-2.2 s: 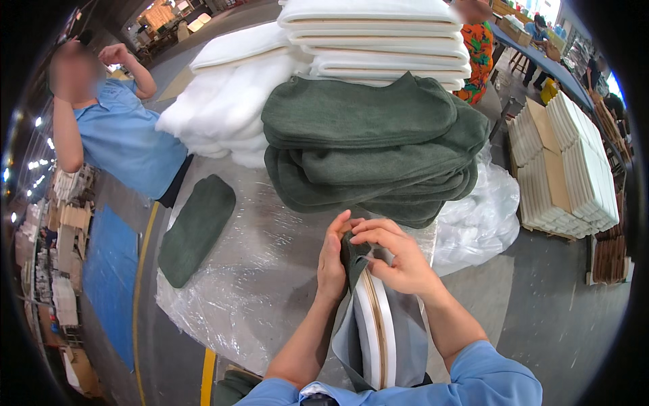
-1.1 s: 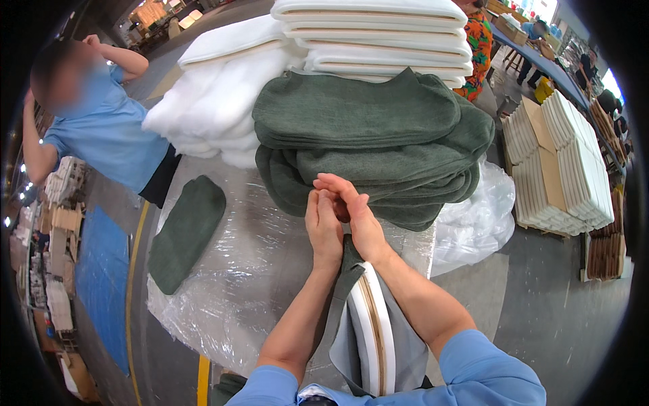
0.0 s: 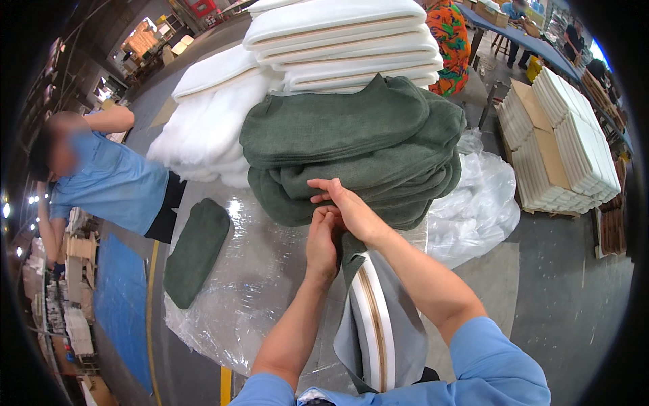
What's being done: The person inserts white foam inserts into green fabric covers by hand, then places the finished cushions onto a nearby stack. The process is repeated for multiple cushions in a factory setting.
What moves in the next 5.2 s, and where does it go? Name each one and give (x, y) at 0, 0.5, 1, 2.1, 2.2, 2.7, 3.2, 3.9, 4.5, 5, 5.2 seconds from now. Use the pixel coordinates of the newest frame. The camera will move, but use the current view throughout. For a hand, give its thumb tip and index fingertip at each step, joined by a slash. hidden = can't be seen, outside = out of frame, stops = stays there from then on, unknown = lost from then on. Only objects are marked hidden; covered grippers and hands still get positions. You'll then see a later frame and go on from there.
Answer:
green cushion cover with white foam insert: (377, 317) (370, 321) (367, 327) (383, 319) (383, 320) (386, 318) (381, 320) (379, 374) outside outside outside
left hand: (330, 211)/(339, 209) (337, 210)/(347, 205) (329, 210)/(344, 214) (348, 230)/(346, 214) (349, 233)/(346, 215) (350, 229)/(358, 220) (346, 228)/(356, 222) (322, 298)/(337, 261) outside/(312, 385) outside outside
right hand: (334, 176)/(310, 185) (345, 207)/(326, 188) (359, 272)/(338, 248) (348, 187)/(317, 209) (358, 197)/(319, 212) (362, 175)/(325, 207) (355, 193)/(325, 209) (408, 312)/(319, 202) (389, 284)/(313, 260) (370, 351)/(362, 345) (378, 336)/(369, 337)

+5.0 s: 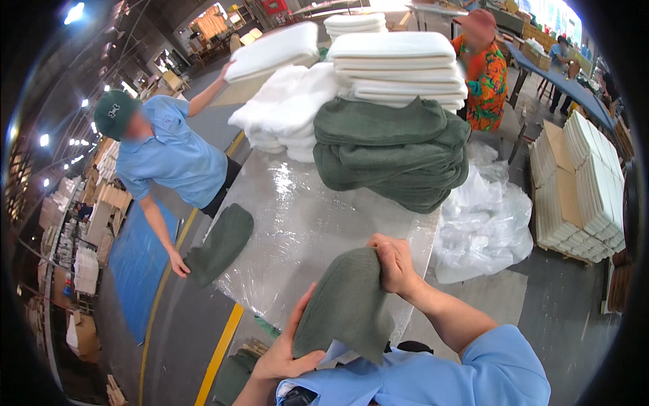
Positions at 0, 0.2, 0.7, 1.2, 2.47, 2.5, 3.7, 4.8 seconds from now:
green cushion cover with white foam insert: (345, 304) (332, 319) (326, 319) (361, 310) (315, 344) (313, 341) (392, 284) (363, 283)
left hand: (326, 356)/(310, 291) (298, 367)/(285, 316) (268, 367)/(258, 322) (280, 329)/(268, 314) (222, 374)/(226, 369) (226, 370)/(230, 366) (350, 311)/(355, 310) (357, 216)/(356, 203)
right hand: (379, 243)/(373, 255) (385, 258)/(378, 268) (404, 275)/(391, 275) (294, 358)/(305, 320) (368, 287)/(361, 298) (366, 286)/(361, 297) (380, 224)/(400, 203) (372, 214)/(374, 223)

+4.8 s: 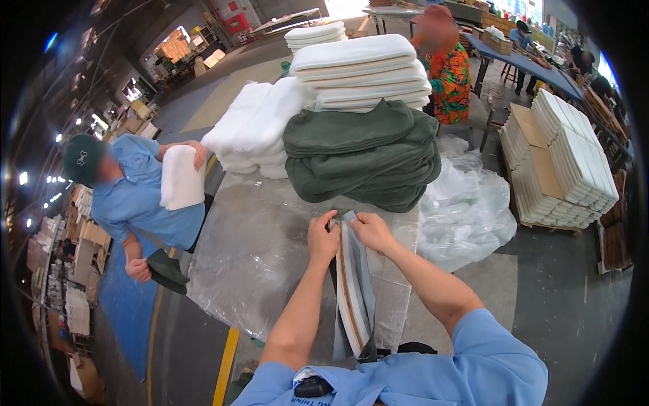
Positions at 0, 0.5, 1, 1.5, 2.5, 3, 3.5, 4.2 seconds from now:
green cushion cover with white foam insert: (353, 289) (349, 288) (351, 289) (347, 288) (342, 286) (339, 289) (337, 292) (340, 260)
left hand: (336, 225)/(333, 212) (337, 213)/(339, 212) (331, 228)/(338, 232) (323, 232)/(330, 233) (318, 237)/(326, 237) (315, 237)/(323, 236) (310, 241)/(317, 240) (333, 287)/(318, 247)
right hand: (350, 220)/(354, 229) (339, 225)/(348, 232) (339, 248)/(348, 248) (332, 213)/(325, 215) (322, 207)/(323, 222) (311, 207)/(317, 223) (306, 224)/(317, 231) (294, 224)/(312, 228)

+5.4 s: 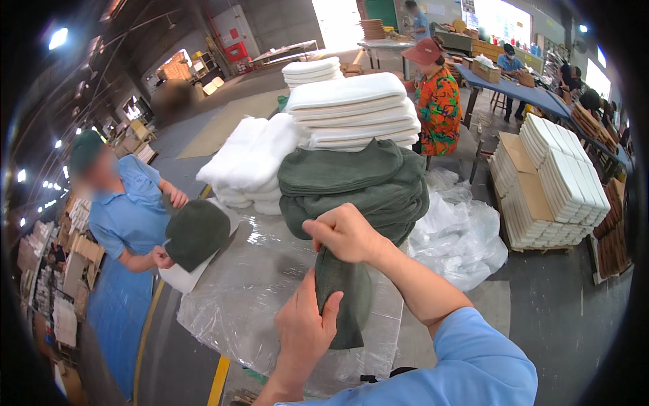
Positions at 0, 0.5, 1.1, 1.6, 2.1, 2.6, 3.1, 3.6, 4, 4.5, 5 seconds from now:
green cushion cover with white foam insert: (345, 292) (326, 319) (327, 354) (302, 355) (339, 337) (345, 323) (352, 321) (348, 324) (357, 325) (352, 321) (343, 318)
left hand: (341, 296)/(314, 272) (305, 353)/(280, 325) (281, 390)/(256, 371) (282, 388)/(258, 371) (313, 390)/(300, 380) (336, 390)/(318, 379) (361, 384)/(332, 363) (356, 381)/(336, 366) (362, 382)/(340, 361) (319, 384)/(316, 372) (316, 368)/(324, 365)
right hand: (308, 227)/(323, 248) (347, 255)/(337, 271) (370, 291)/(368, 304) (342, 305)/(342, 309) (355, 250)/(348, 271) (359, 238)/(348, 244) (346, 256)/(339, 254) (339, 257)/(337, 257) (354, 263)/(353, 260) (419, 243)/(399, 246) (361, 246)/(364, 254)

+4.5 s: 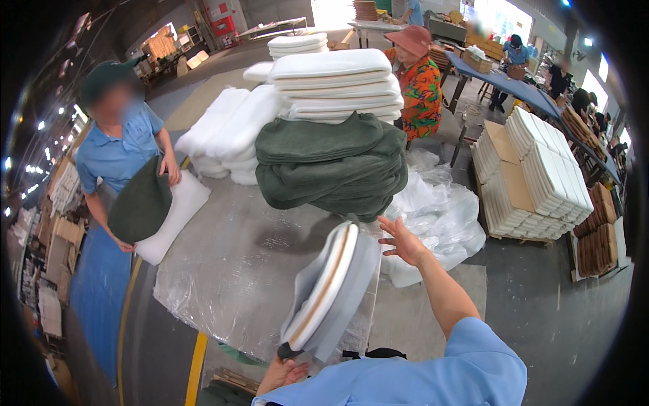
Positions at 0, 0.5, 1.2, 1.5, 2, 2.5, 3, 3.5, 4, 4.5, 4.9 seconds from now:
green cushion cover with white foam insert: (329, 291) (320, 288) (314, 298) (309, 301) (316, 297) (314, 299) (312, 299) (321, 331) (319, 354) (330, 361) (337, 360)
left hand: (294, 356)/(292, 344) (292, 340)/(300, 338) (238, 324)/(244, 315) (269, 324)/(255, 323) (277, 318)/(255, 302) (321, 317)/(306, 298) (251, 305)/(242, 306) (231, 333)/(247, 329) (246, 362)/(258, 362) (278, 380)/(269, 376) (292, 385)/(285, 370)
right hand: (399, 214)/(378, 217) (340, 215)/(342, 224) (366, 238)/(356, 244) (339, 286)/(347, 257) (312, 329)/(305, 300) (325, 319)/(331, 317) (347, 255)/(357, 248) (377, 319)/(382, 294) (385, 327)/(382, 323) (381, 339)/(391, 330) (372, 341)/(384, 345)

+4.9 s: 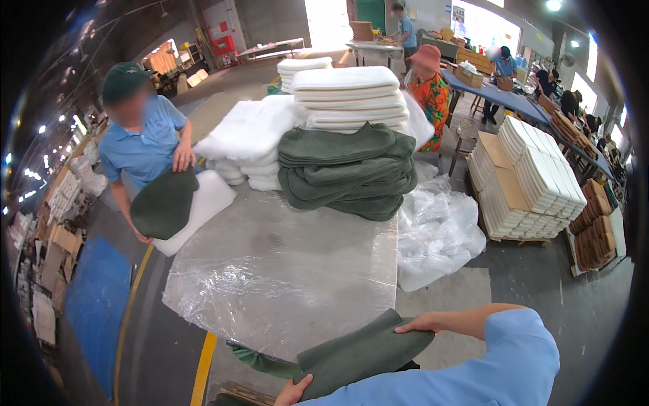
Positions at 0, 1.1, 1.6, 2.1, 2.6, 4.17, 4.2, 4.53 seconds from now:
green cushion cover with white foam insert: (360, 355) (363, 360) (365, 355) (363, 360) (368, 359) (346, 355) (344, 355) (355, 348)
left hand: (318, 385)/(306, 373) (293, 367)/(293, 371) (314, 383)/(312, 370) (350, 342)/(340, 330) (358, 331)/(351, 327) (286, 379)/(309, 373) (283, 379)/(307, 372) (280, 369)/(306, 360)
right hand: (393, 331)/(403, 337) (399, 304)/(401, 309) (403, 313)/(400, 315) (379, 321)/(388, 314) (384, 312)/(383, 308) (412, 328)/(395, 309) (412, 328)/(395, 308) (409, 325)/(398, 300)

